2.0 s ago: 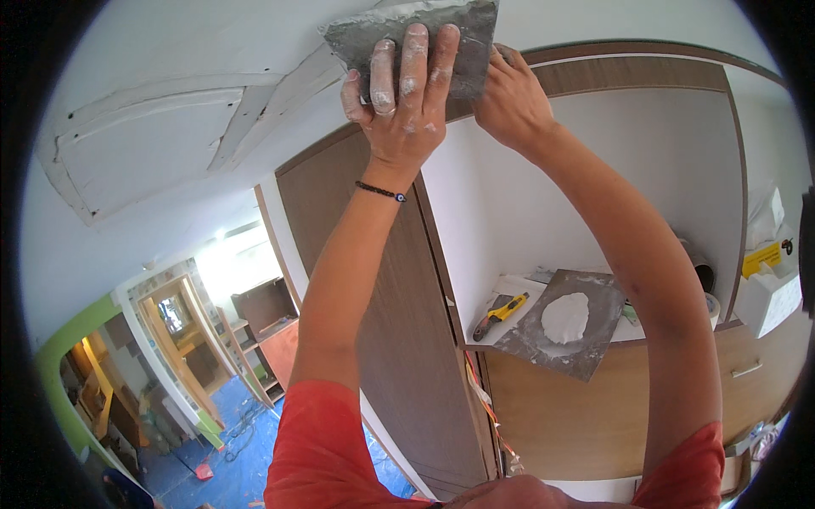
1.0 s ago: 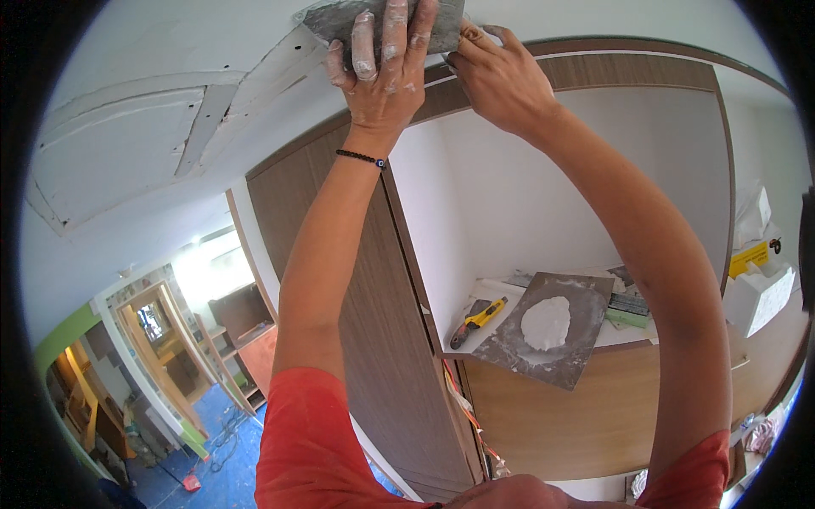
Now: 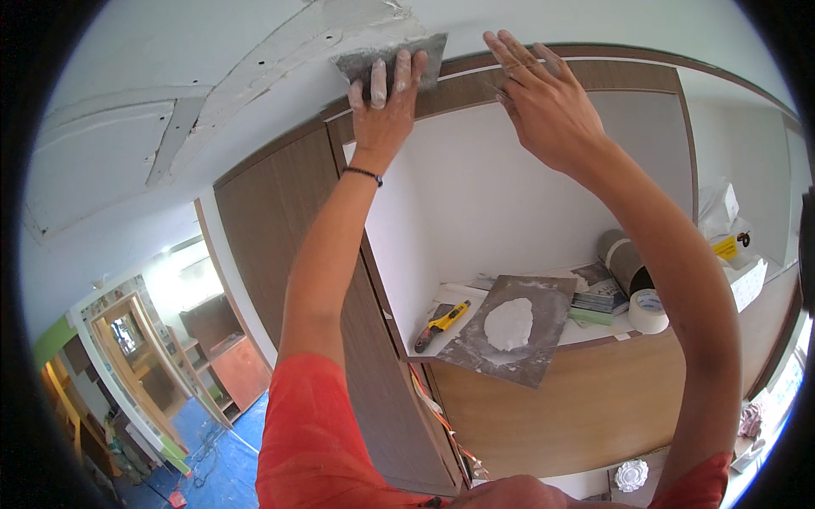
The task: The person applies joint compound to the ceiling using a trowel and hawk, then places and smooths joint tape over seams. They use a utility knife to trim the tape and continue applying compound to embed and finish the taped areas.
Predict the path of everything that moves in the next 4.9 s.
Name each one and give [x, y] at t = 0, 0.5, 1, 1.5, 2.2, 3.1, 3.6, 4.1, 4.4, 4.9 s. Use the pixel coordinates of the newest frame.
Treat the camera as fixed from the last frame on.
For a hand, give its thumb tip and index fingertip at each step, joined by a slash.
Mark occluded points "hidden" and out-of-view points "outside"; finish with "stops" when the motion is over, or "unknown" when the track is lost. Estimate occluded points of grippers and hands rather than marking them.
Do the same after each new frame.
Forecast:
grey metal plastering scraper: [392, 66] [341, 38] [398, 66] [478, 377] [442, 465] [442, 496] [410, 503] [387, 433] [453, 352] [454, 350]
dark metal plastering scraper: [502, 94] [561, 162] [624, 230] [560, 383] [567, 429] [558, 316] stops
roll of white joint tape: [648, 312] [648, 312] [648, 312] [648, 312] [648, 312] [648, 312] [604, 326] [603, 328] [582, 414] [592, 420]
left hand: [402, 83]/[420, 56] [357, 69]/[348, 25] [410, 87]/[420, 55] [479, 395]/[475, 363] [433, 476]/[432, 463] [424, 491]/[428, 481] [391, 498]/[396, 490] [373, 428]/[376, 414] [443, 343]/[439, 337] [444, 343]/[434, 339]
right hand: [510, 94]/[505, 82] [567, 161]/[567, 154] [622, 214]/[618, 204] [590, 359]/[565, 356] [582, 410]/[573, 406] [558, 293]/[571, 280] [629, 300]/[638, 274] [656, 331]/[667, 300] [603, 440]/[615, 414] [576, 464]/[584, 441]

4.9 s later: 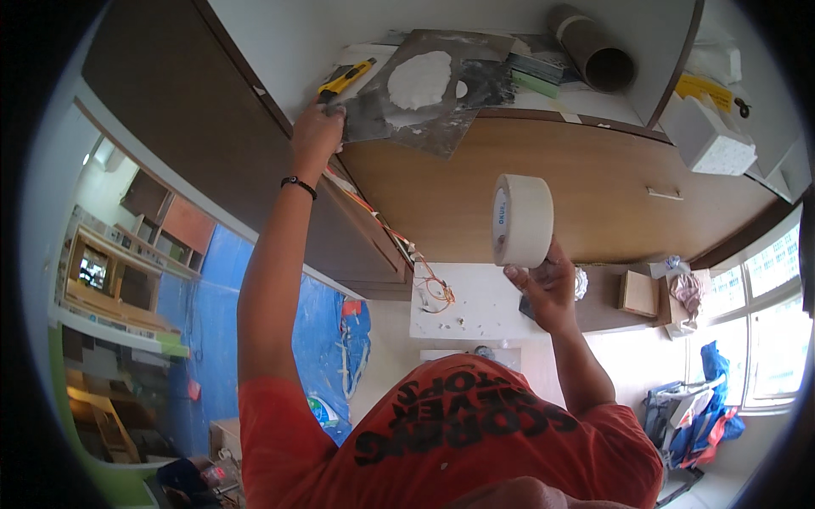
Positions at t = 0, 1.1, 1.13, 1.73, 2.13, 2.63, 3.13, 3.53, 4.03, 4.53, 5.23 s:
roll of white joint tape: [522, 220] [395, 323] [393, 324] [327, 346] [295, 343] [273, 356] [260, 366] [234, 378] [218, 379] [179, 380] [190, 378]
left hand: [342, 111]/[331, 109] [394, 357]/[396, 355] [393, 360]/[395, 357] [324, 384]/[328, 378] [301, 386]/[298, 381] [281, 385]/[278, 380] [259, 393]/[258, 390] [242, 401]/[238, 400] [217, 412]/[221, 408] [197, 420]/[187, 416] [206, 416]/[202, 413]
right hand: [505, 273]/[515, 244] [425, 345]/[411, 334] [424, 347]/[410, 337] [364, 364]/[345, 355] [335, 368]/[320, 355] [296, 377]/[286, 369] [283, 380]/[274, 370] [254, 397]/[247, 386] [242, 397]/[231, 384] [205, 394]/[188, 385] [217, 397]/[202, 389]

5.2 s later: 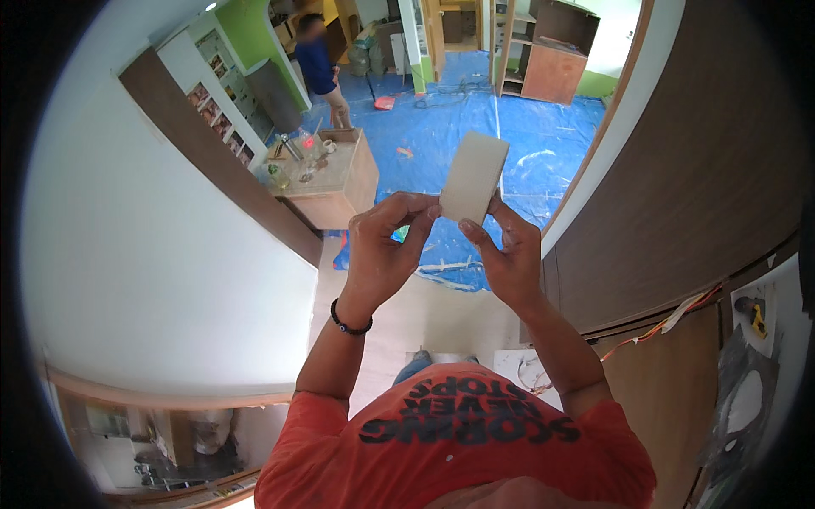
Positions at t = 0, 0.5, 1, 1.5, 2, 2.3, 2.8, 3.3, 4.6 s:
roll of white joint tape: [474, 178] [456, 178] [434, 182] [426, 197] [425, 209] [424, 215] [416, 203] [429, 211] [298, 3]
left hand: [431, 214]/[433, 207] [423, 201]/[424, 196] [421, 217]/[418, 193] [403, 236]/[402, 212] [405, 243]/[403, 223] [404, 247]/[401, 228] [400, 218]/[402, 195] [418, 250]/[418, 231] [392, 63]/[358, 39]
right hand: [462, 227]/[465, 200] [453, 218]/[454, 196] [450, 192]/[454, 176] [421, 223]/[436, 177] [422, 220]/[436, 191] [426, 220]/[436, 198] [411, 230]/[440, 176] [413, 244]/[445, 181] unknown

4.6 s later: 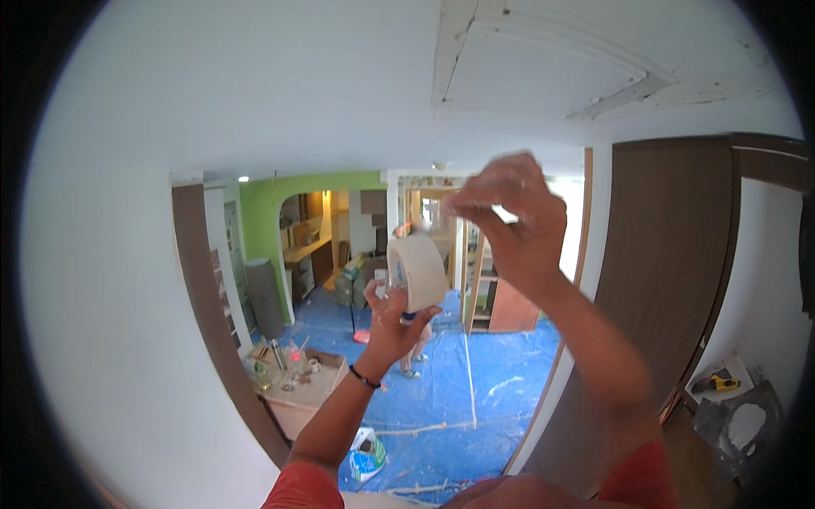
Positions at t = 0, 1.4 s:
roll of white joint tape: [416, 271] [384, 174]
left hand: [437, 312]/[419, 293] [416, 163]/[410, 166]
right hand: [452, 212]/[452, 204] [497, 68]/[475, 39]

